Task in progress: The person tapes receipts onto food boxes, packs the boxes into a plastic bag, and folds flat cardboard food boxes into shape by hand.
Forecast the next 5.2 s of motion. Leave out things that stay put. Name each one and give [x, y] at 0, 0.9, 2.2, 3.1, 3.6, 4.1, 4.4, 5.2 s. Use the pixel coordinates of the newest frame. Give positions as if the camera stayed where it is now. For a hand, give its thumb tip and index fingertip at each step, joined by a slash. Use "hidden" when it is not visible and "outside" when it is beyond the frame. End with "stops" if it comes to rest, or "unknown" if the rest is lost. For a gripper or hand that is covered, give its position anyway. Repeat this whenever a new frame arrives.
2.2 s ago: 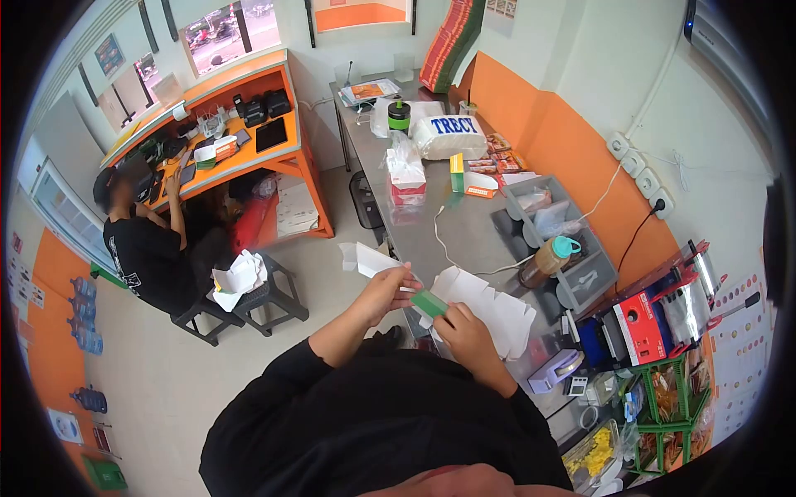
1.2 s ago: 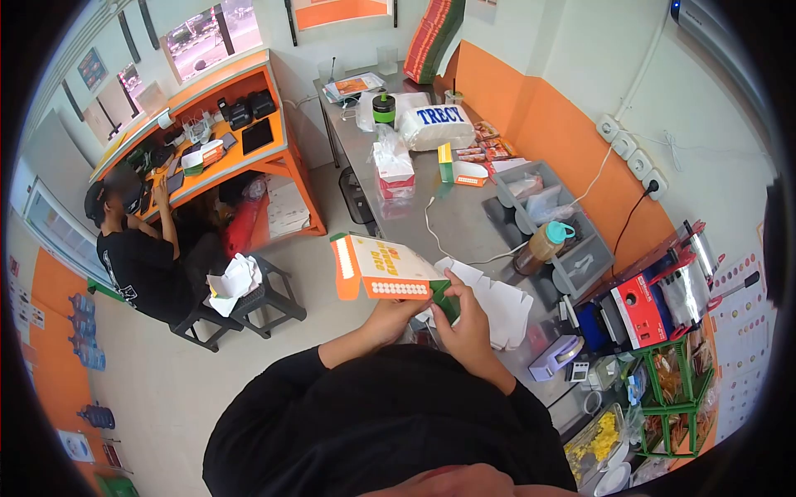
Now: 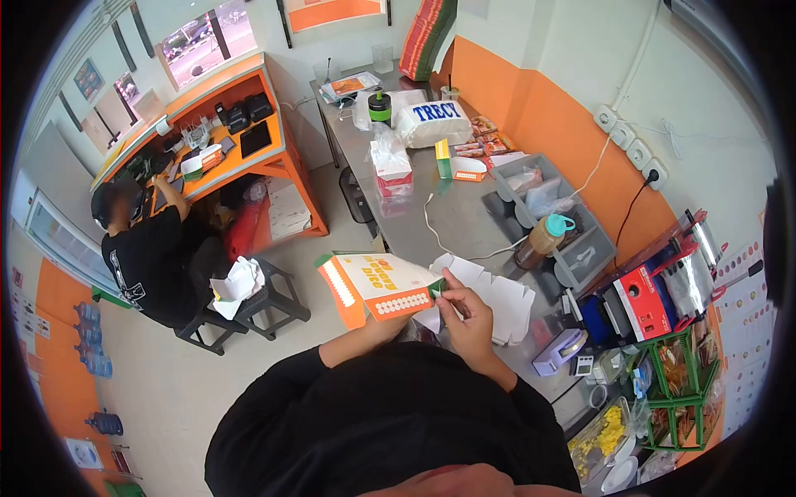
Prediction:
orange, green and yellow cardboard food box: [383, 285] [410, 247] [431, 256] [453, 262] [445, 267] [437, 266] [433, 268] [430, 271]
left hand: [430, 309]/[428, 284] [412, 290]/[412, 275] [443, 270]/[447, 254] [470, 289]/[468, 284] [465, 293]/[461, 287] [462, 293]/[465, 283] [463, 298]/[466, 295] [460, 311]/[469, 291]
right hand: [440, 301]/[442, 297] [457, 290]/[464, 276] [460, 291]/[461, 265] [486, 295]/[489, 287] [482, 295]/[484, 288] [476, 302]/[483, 298] [471, 308]/[475, 309] [481, 290]/[491, 272]

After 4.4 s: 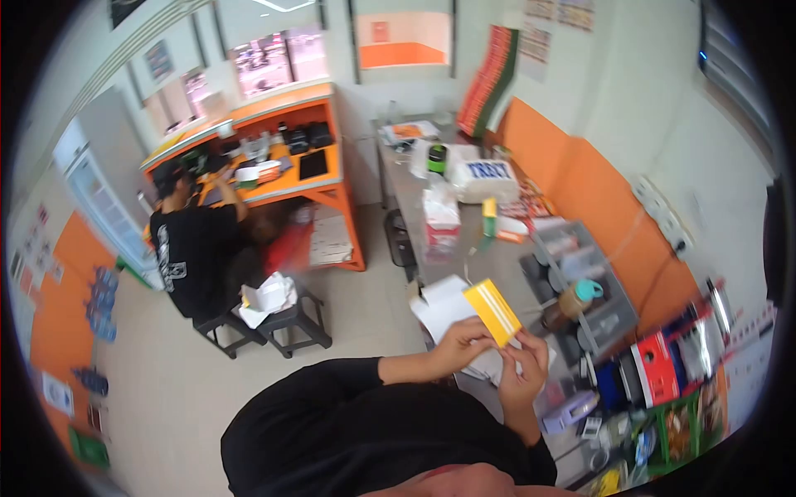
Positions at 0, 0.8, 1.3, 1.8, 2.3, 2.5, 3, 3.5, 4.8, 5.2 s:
orange, green and yellow cardboard food box: [473, 312] [467, 316] [470, 314] [477, 325] [487, 310] [488, 312] [488, 316] [515, 339] [509, 347] [488, 359]
left hand: [493, 343]/[497, 340] [489, 354]/[500, 337] [490, 342]/[490, 330] [493, 343]/[496, 328] [500, 326]/[503, 326] [500, 328]/[502, 329] [500, 332]/[504, 323] [482, 360]/[491, 360] [503, 338]/[505, 334] [503, 357]/[502, 359]
right hand: [500, 351]/[504, 352] [509, 339]/[521, 325] [507, 342]/[515, 331] [506, 344]/[512, 334] [513, 331]/[513, 330] [512, 333]/[511, 332] [507, 338]/[510, 334] [558, 332]/[535, 323] [540, 337]/[536, 332] [511, 348]/[512, 337]

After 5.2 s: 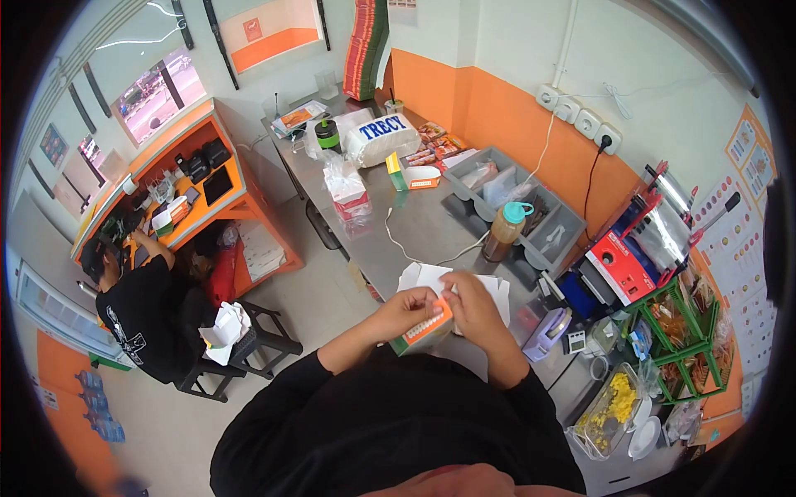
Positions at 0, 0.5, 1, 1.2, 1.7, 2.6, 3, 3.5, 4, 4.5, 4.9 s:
orange, green and yellow cardboard food box: [425, 321] [420, 311] [420, 309] [421, 310] [423, 308] [419, 306] [420, 303] [419, 296] [434, 273] [434, 256] [380, 264]
left hand: [441, 313]/[442, 315] [414, 285]/[418, 287] [427, 293]/[424, 287] [429, 293]/[428, 287] [432, 295]/[430, 288] [431, 296]/[428, 295] [428, 291]/[433, 282] [427, 290]/[432, 278] [424, 324]/[425, 322] [443, 308]/[437, 306] [427, 289]/[425, 292]
right hand: [444, 302]/[441, 291] [432, 300]/[437, 283] [438, 296]/[440, 283] [438, 297]/[439, 286] [446, 293]/[442, 285] [441, 292]/[443, 286] [444, 293]/[444, 287] [434, 296]/[439, 292] [482, 268]/[474, 270] [458, 282]/[467, 287] [435, 293]/[438, 290]

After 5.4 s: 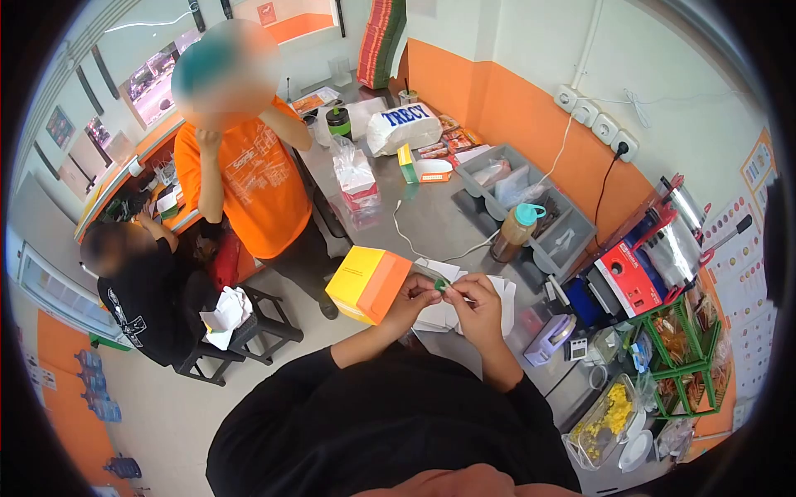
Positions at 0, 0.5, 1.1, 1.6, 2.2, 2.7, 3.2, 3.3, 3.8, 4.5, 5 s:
orange, green and yellow cardboard food box: [383, 283] [392, 260] [402, 265] [464, 282] [467, 315] [466, 319] [480, 309] [474, 302] [480, 291] [485, 293] [482, 306]
orange, green and yellow cardboard food box: [425, 168] [425, 168] [425, 168] [425, 168] [425, 168] [425, 168] [425, 168] [425, 168] [425, 168] [433, 182] [454, 293]
left hand: [437, 293]/[438, 290] [440, 291]/[441, 289] [451, 292]/[453, 281] [434, 271]/[443, 271] [423, 264]/[428, 273] [479, 267]/[467, 273] [475, 296]/[462, 297] [468, 292]/[457, 294] [426, 203]/[427, 190] [422, 220]/[417, 216] [431, 320]/[434, 306]
right hand: [451, 291]/[450, 290] [454, 290]/[454, 290] [459, 297]/[462, 295] [466, 299]/[476, 274] [497, 283]/[495, 286] [494, 267]/[502, 281] [537, 257]/[521, 267] [525, 256]/[512, 265] [485, 297]/[485, 297] [489, 297]/[485, 290] [490, 298]/[486, 290]

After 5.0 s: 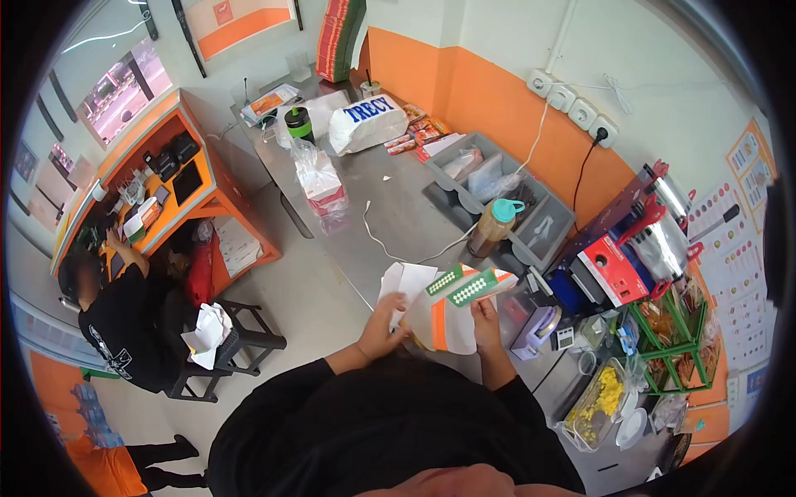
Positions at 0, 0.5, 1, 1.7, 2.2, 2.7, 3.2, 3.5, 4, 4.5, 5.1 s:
orange, green and yellow cardboard food box: [465, 311] [461, 324] [453, 325] [384, 244] [386, 224] stops
orange, green and yellow cardboard food box: [435, 302] [455, 309] [454, 314] [386, 238] [388, 220] stops
orange, green and yellow cardboard food box: hidden hidden hidden [440, 302] [440, 302] [447, 301] [469, 338] [462, 357] [462, 365] [463, 331] [453, 317]
left hand: [414, 332]/[415, 317] [437, 301]/[443, 304] [434, 308]/[441, 297] [369, 248]/[373, 243] [404, 295]/[384, 271] [411, 313]/[406, 281] [457, 337]/[459, 332] [461, 354]/[454, 346] [466, 352]/[464, 347] [462, 317]/[460, 320] [463, 327]/[465, 316]
right hand: [472, 301]/[468, 292] [475, 309]/[472, 298] [469, 312]/[473, 304] [479, 320]/[489, 314] [484, 327]/[495, 320] [502, 312]/[500, 310] [507, 322]/[503, 312] [491, 345]/[481, 333] [481, 352]/[478, 350] [458, 346]/[482, 330] [477, 337]/[490, 325]

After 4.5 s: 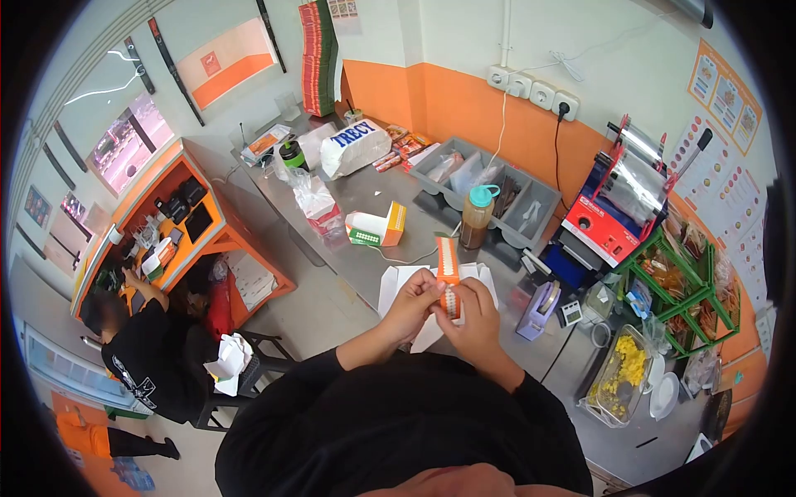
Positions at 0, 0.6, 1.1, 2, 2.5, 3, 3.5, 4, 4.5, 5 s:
orange, green and yellow cardboard food box: [442, 296] [428, 281] [421, 284] [422, 287] [424, 285] [425, 286] [423, 287] [417, 285] [440, 270] [443, 257]
left hand: [439, 284]/[439, 288] [441, 293]/[442, 282] [438, 296]/[437, 284] [434, 292]/[436, 285] [437, 293]/[437, 289] [439, 297]/[436, 292] [438, 297]/[439, 290] [434, 296]/[437, 286] [429, 291]/[432, 289] [445, 322]/[442, 309]
right hand: [440, 311]/[456, 289] [453, 297]/[461, 281] [453, 296]/[452, 284] [453, 295]/[451, 285] [451, 295]/[451, 287] [451, 296]/[453, 288] [449, 298]/[450, 289] [444, 302]/[448, 294] [478, 294]/[467, 289] [483, 284]/[482, 291]

